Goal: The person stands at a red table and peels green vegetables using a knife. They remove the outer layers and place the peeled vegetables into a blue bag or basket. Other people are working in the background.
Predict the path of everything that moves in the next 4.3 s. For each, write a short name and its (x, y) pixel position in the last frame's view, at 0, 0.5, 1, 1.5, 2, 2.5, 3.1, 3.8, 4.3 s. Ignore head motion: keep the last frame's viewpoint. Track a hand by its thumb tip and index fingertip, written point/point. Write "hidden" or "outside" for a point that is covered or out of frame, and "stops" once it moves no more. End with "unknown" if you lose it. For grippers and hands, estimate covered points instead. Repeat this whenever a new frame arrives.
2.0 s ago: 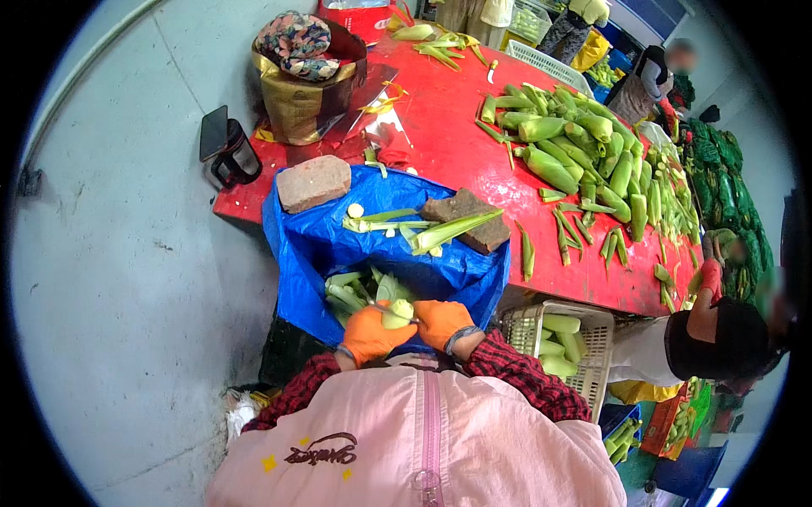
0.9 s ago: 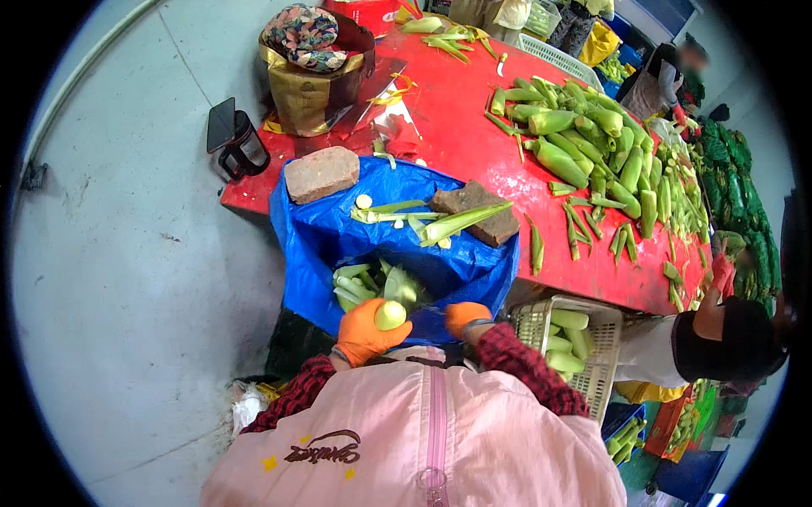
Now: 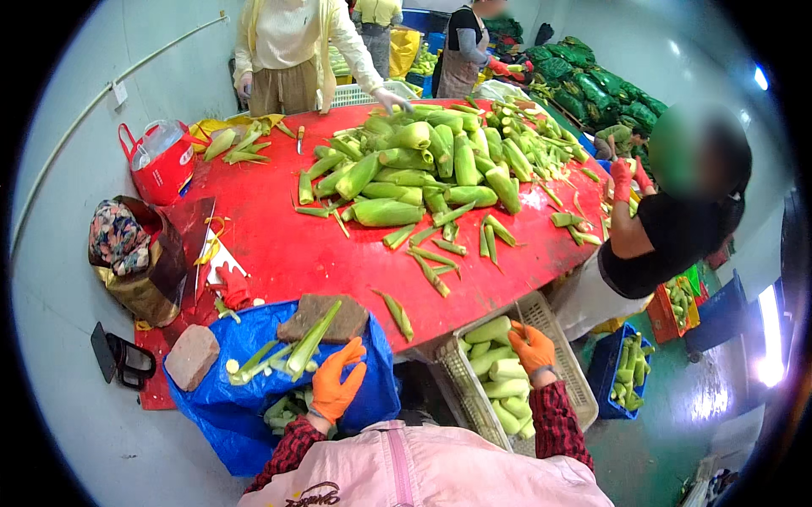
small knife: (382, 279) (397, 217) (368, 284) (313, 430) (290, 470) (294, 431) (304, 438) (298, 420) (293, 406)
green corn ear: (387, 213) (379, 218) (358, 315) (277, 421) (271, 435) (278, 427) (282, 441) (279, 460) (291, 436)
left hand: (364, 367)/(357, 342) (342, 370)/(331, 356) (349, 335)/(339, 284) (245, 411)/(264, 393) (256, 436)/(270, 413) (251, 425)/(265, 408) (291, 440)/(266, 422) (254, 450)/(280, 427) (289, 425)/(283, 408)
right hand: (511, 337)/(516, 325) (405, 234)/(411, 219) (375, 305)/(392, 327) (322, 426)/(290, 398) (303, 454)/(259, 438) (313, 422)/(278, 398) (309, 447)/(281, 421) (337, 327)/(343, 341) (294, 430)/(308, 430)

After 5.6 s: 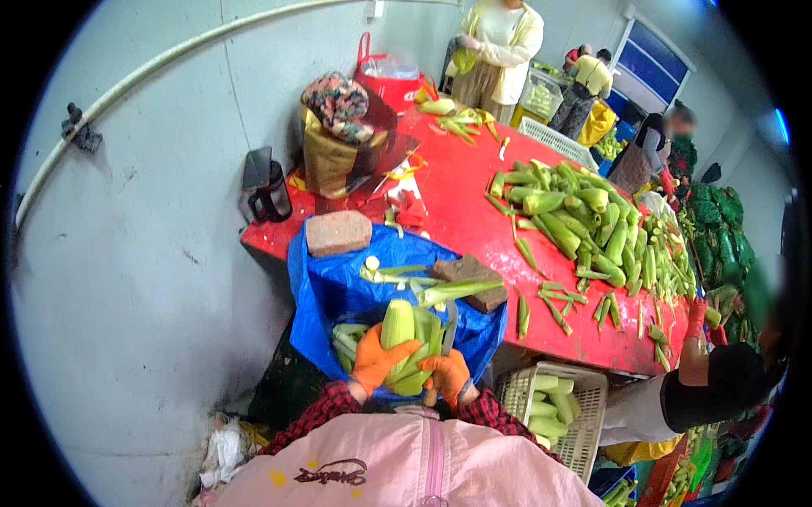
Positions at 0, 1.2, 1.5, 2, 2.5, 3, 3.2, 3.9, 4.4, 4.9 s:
small knife: (448, 340) (415, 301) (436, 319) (449, 304) (431, 312) (415, 304) (403, 311) (455, 334) (396, 310) (415, 314)
green corn ear: (398, 340) (392, 345) (412, 332) (406, 302) (405, 313) (401, 348) (388, 343) (279, 303) (375, 309) (387, 316)
left hand: (414, 345)/(404, 329) (390, 330)/(394, 314) (431, 318)/(430, 299) (419, 319)/(417, 287) (418, 333)/(411, 296) (391, 324)/(404, 316) (356, 304)/(389, 309) (244, 286)/(269, 278) (362, 282)/(368, 271) (361, 295)/(365, 285)
right hand: (422, 362)/(415, 357) (405, 326)/(400, 330) (419, 341)/(415, 344) (446, 315)/(445, 313) (416, 328)/(419, 291) (405, 327)/(409, 317) (389, 330)/(385, 332) (423, 358)/(423, 368) (378, 333)/(377, 329) (404, 338)/(404, 311)

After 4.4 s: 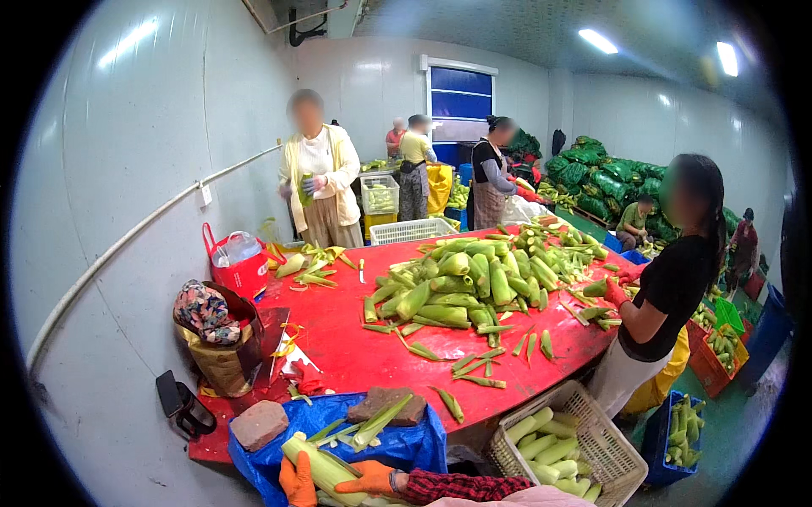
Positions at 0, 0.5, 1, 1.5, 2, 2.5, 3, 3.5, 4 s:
small knife: (341, 463) (358, 457) (377, 440) (398, 419) (386, 427) (406, 422) (428, 416) (448, 410) hidden
green corn ear: (324, 470) (339, 470) (325, 477) (385, 458) (378, 473) (323, 465) (383, 450) (410, 454) (515, 442)
left hand: (298, 455)/(301, 443) (309, 463)/(309, 453) (301, 482)/(301, 467) (383, 454)/(374, 432) (357, 455)/(360, 462) (300, 459)/(311, 456) (378, 476)/(352, 438) (401, 475)/(398, 445) (389, 496)/(388, 493)
right hand: (336, 487)/(338, 483) (359, 481)/(350, 459) (402, 416)/(399, 424) (382, 450)/(373, 420) (375, 457)/(355, 435) (375, 441)/(372, 429) (383, 445)/(381, 422) (424, 437)/(410, 424) (530, 429)/(527, 417)

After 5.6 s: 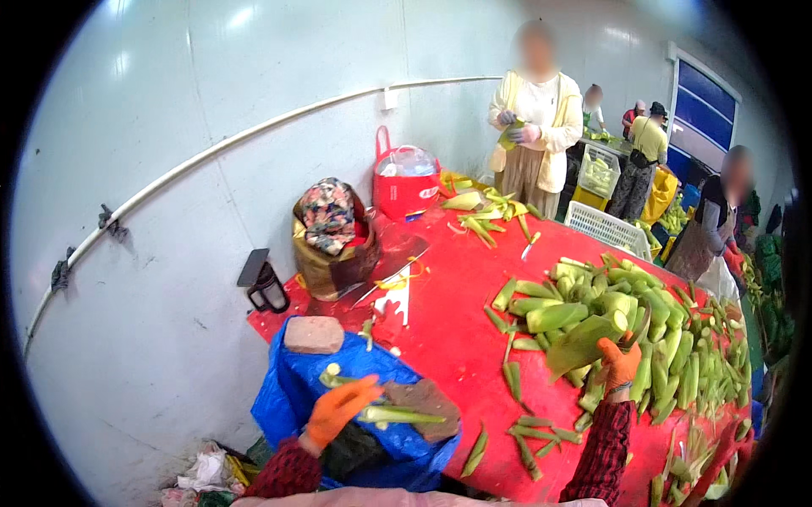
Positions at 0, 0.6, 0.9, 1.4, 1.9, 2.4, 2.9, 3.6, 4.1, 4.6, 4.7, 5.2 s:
small knife: (633, 330) (395, 465) (312, 460) (327, 464) (312, 445) (382, 425) (348, 423) (346, 426) (365, 446) (367, 425) (347, 414) (363, 409)
green corn ear: (585, 343) (330, 438) (324, 439) (324, 450) (309, 451) (276, 424) (337, 429) (325, 445) (310, 416) (296, 402) (305, 418) (324, 434)
left hand: (367, 400)/(376, 389) (315, 413)/(345, 419) (313, 414)/(336, 421) (311, 427)/(336, 435) (319, 463)/(330, 439) (260, 402)/(296, 407) (340, 422)/(342, 407) (329, 423)/(342, 418) (303, 390)/(335, 397) (273, 373)/(298, 374) (296, 391)/(314, 389) (325, 422)/(336, 407)
right hand: (604, 343)/(610, 331) (363, 471)/(358, 457) (339, 463)/(329, 427) (328, 470)/(339, 439) (311, 448)/(318, 438) (370, 434)/(392, 436) (333, 439)/(346, 443) (328, 446)/(329, 444) (344, 454)/(341, 452) (349, 437)/(367, 434) (327, 424)/(350, 416) (342, 427)/(344, 427)

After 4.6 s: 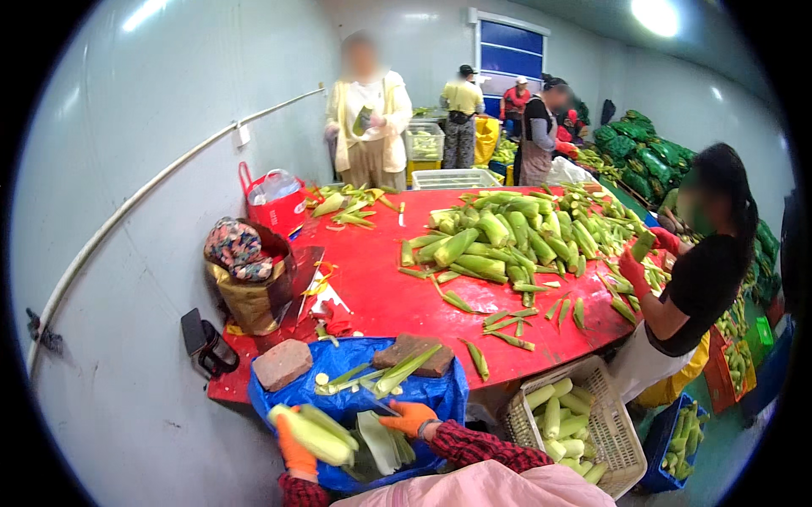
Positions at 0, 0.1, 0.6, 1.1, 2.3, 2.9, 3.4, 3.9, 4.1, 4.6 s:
small knife: (382, 407) (363, 405) (373, 388) (398, 393) (459, 402) (592, 400) (529, 321) (477, 262) (460, 245) (454, 248)
green corn ear: (312, 435) (334, 438) (363, 433) (338, 425) (416, 410) (566, 422) hidden hidden hidden hidden
green corn ear: (455, 247) (455, 247) (455, 247) (455, 247) (455, 247) (455, 247) (455, 247) (445, 254) (444, 255) (440, 261)
left hand: (275, 423)/(294, 411) (310, 419)/(320, 409) (358, 418)/(351, 405) (359, 428)/(334, 405) (413, 445)/(392, 385) (365, 440)/(365, 432) (375, 433)/(367, 430) (387, 459)/(376, 451) (384, 444)/(371, 439) (368, 417)/(358, 409)
right hand: (379, 424)/(387, 417) (358, 423)/(364, 409) (371, 415)/(371, 416) (392, 407)/(400, 393) (452, 391)/(434, 404) (572, 408)/(578, 402) (536, 243)/(538, 239) (448, 243)/(452, 259) (449, 244)/(452, 255) (441, 255)/(445, 256)

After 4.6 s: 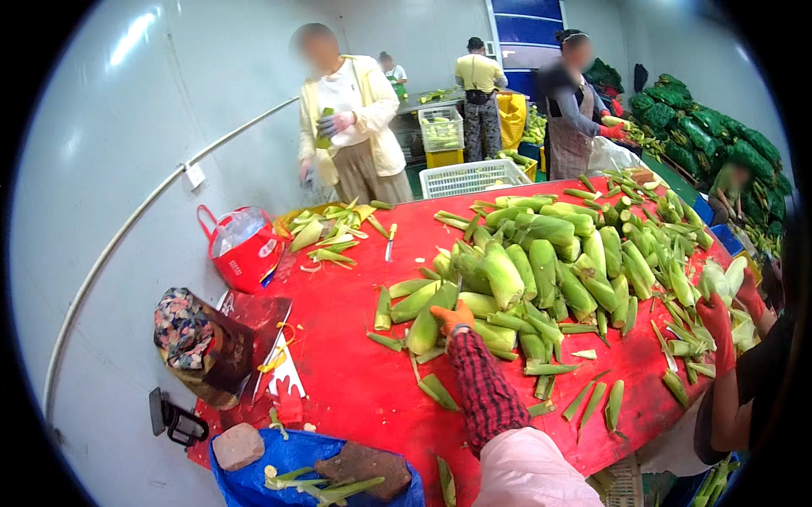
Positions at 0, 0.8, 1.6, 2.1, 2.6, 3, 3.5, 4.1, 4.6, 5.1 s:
small knife: (457, 294) hidden hidden outside outside outside outside outside outside outside
green corn ear: (431, 319) outside outside outside outside outside outside outside outside outside
right hand: (437, 306)/(446, 304) outside outside outside/(367, 504) outside outside outside outside outside outside

